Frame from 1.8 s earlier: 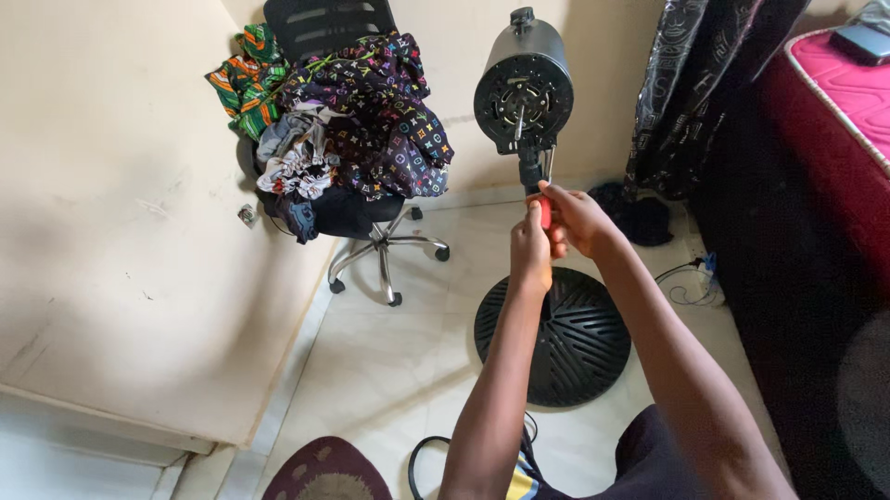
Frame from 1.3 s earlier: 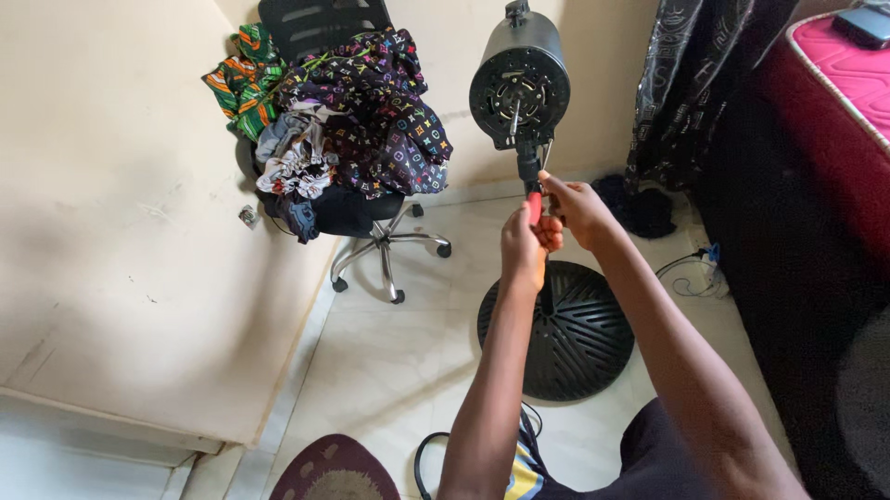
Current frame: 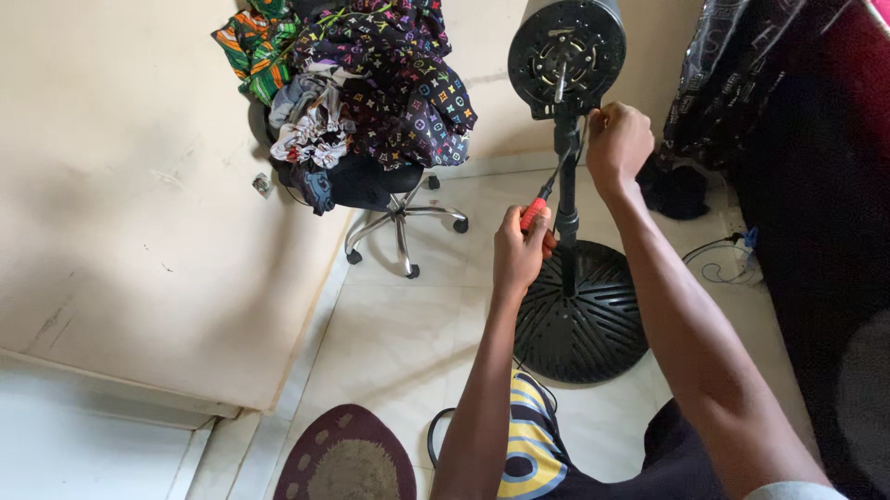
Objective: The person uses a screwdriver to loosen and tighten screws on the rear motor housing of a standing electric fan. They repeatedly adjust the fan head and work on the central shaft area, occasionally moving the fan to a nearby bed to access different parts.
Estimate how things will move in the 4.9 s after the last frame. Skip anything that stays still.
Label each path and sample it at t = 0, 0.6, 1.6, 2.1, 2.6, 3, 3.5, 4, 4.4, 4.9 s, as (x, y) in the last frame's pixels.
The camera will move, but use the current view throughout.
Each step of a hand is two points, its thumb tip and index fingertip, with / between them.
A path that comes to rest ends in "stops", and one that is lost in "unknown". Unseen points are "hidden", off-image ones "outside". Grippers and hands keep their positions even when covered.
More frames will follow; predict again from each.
red-handled screwdriver: (544, 196) (560, 172) (570, 173) (576, 173) (580, 170) (578, 168) (590, 173) (578, 168) stops
left hand: (547, 209)/(543, 219) (569, 188)/(559, 194) (580, 188)/(568, 187) (583, 189)/(571, 189) (590, 183)/(571, 175) (587, 183)/(568, 176) (585, 177)/(592, 198) (574, 177)/(555, 172) (586, 171)/(562, 167) (567, 175)/(565, 179)

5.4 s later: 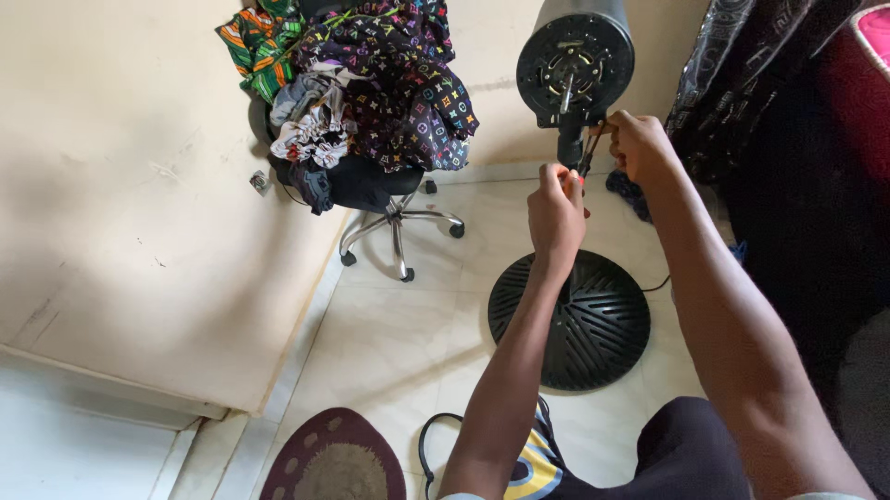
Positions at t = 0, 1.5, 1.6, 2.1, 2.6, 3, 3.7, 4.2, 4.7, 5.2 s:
red-handled screwdriver: (581, 172) (478, 308) (480, 309) (477, 311) (476, 314) (482, 316) (483, 325) (492, 322) stops
left hand: (578, 173)/(569, 174) (469, 309)/(465, 310) (470, 310)/(467, 311) (467, 314)/(463, 314) (467, 315)/(462, 314) (473, 318)/(467, 318) (474, 324)/(469, 323) (482, 321)/(478, 320) stops
right hand: (614, 118)/(597, 133) (605, 130)/(608, 133) (599, 131)/(606, 131) (608, 127)/(619, 123) (621, 128)/(618, 117) (590, 125)/(609, 125) (600, 134)/(612, 142) (588, 121)/(606, 131) (588, 132)/(592, 123) (595, 120)/(611, 133)

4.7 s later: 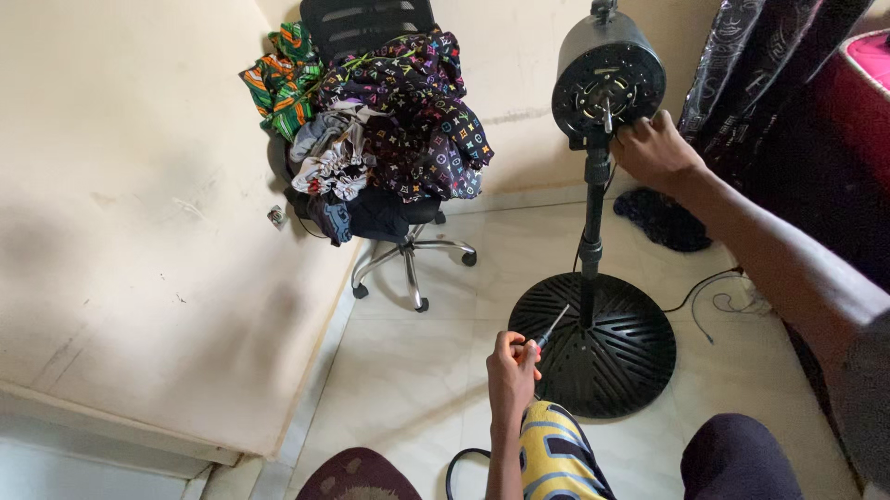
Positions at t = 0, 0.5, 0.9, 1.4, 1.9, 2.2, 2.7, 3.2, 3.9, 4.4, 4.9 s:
red-handled screwdriver: (542, 340) (544, 343) (548, 346) (573, 317) (673, 330) (745, 332) (762, 187) outside outside outside outside
left hand: (533, 342)/(527, 342) (536, 343)/(529, 343) (538, 344)/(531, 345) (567, 321)/(577, 314) (692, 344)/(669, 329) (748, 347)/(725, 336) (780, 203)/(759, 207) outside outside outside outside
right hand: (620, 152)/(623, 143) (625, 141)/(640, 152) (621, 141)/(617, 164) (667, 271)/(641, 275) (708, 330)/(673, 306) (777, 323)/(726, 297) (832, 183)/(776, 168) outside outside outside outside

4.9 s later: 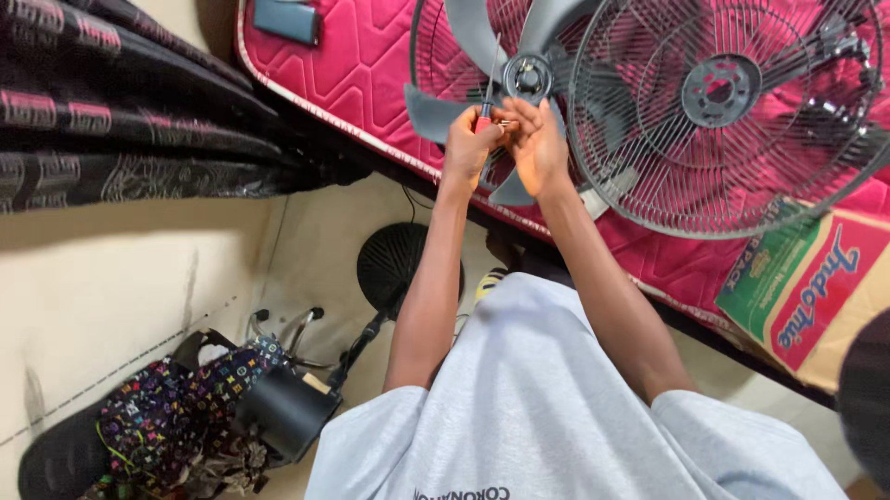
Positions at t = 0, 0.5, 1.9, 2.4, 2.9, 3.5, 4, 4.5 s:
red-handled screwdriver: (485, 111) (528, 64) (347, 357) outside (312, 452) (331, 450) (338, 442) (321, 466)
black standing fan with bare motor head: (288, 411) (288, 411) (288, 411) (288, 411) (277, 376) (292, 359) (305, 356) (303, 364)
small metal screw: (503, 125) (544, 59) hidden hidden hidden hidden hidden hidden
left hand: (501, 125)/(501, 114) (531, 74)/(525, 63) (370, 366)/(360, 361) (308, 499)/(315, 489) (319, 446)/(320, 440) (334, 441)/(342, 436) (343, 431)/(349, 427) (322, 454)/(329, 446)
right hand: (547, 103)/(513, 100) (563, 85)/(546, 80) (334, 367)/(333, 368) (309, 481)/(295, 470) (300, 456)/(275, 458) (304, 440)/(293, 435) (308, 440)/(303, 433) (294, 441)/(286, 434)

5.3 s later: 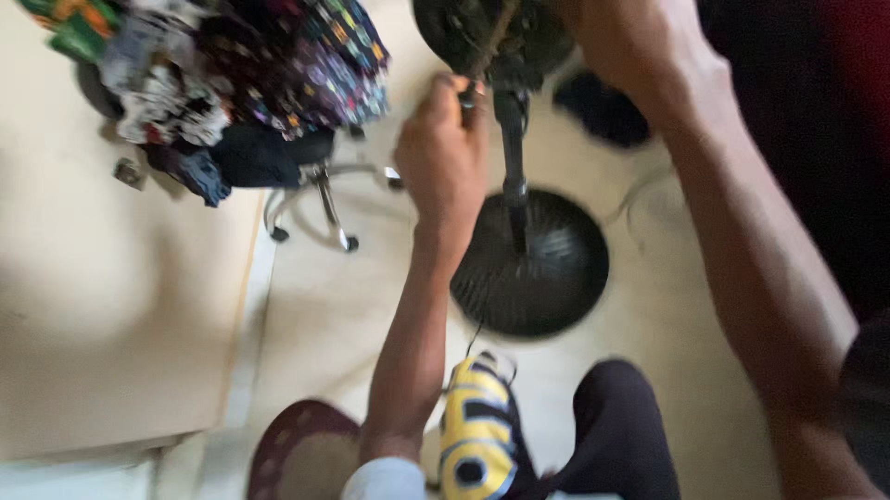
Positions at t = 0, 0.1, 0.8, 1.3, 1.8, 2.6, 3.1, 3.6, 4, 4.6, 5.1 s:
red-handled screwdriver: (470, 92) (464, 29) (476, 81) (483, 115) (486, 125) (486, 130) (465, 131) (470, 120) (466, 122) (468, 127) (460, 121)
black standing fan with bare motor head: outside (525, 2) outside (512, 16) (533, 3) outside outside outside outside (520, 1) outside
left hand: (485, 75)/(467, 74) (477, 76)/(461, 76) (487, 97)/(485, 97) (504, 116)/(474, 99) (506, 108)/(519, 146) (489, 94)/(508, 110) (469, 140)/(474, 132) (471, 126)/(467, 113) (468, 127)/(466, 112) (469, 135)/(465, 128) (469, 133)/(461, 130)

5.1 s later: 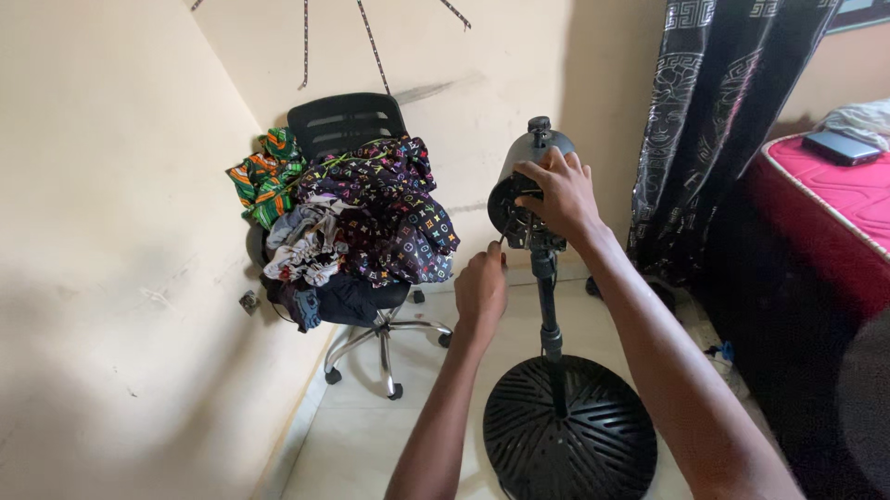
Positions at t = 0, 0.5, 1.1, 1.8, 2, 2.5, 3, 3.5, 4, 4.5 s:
red-handled screwdriver: (496, 253) (498, 249) (498, 249) (502, 259) (507, 262) (501, 235) (510, 235) (514, 258) (517, 246) (496, 326)
left hand: (502, 259)/(496, 259) (500, 258)/(493, 250) (497, 258)/(490, 241) (509, 248)/(514, 251) (510, 246)/(520, 246) (505, 241)/(502, 232) (520, 238)/(512, 237) (517, 237)/(530, 232) (496, 221)/(508, 196) (510, 318)/(502, 283)
right hand: (519, 206)/(518, 167) (520, 204)/(517, 166) (521, 205)/(517, 167) (520, 205)/(514, 167) (520, 205)/(516, 167) (519, 202)/(518, 163) (527, 195)/(522, 161) (537, 200)/(525, 163) (526, 193)/(523, 165) (516, 182)/(522, 155)

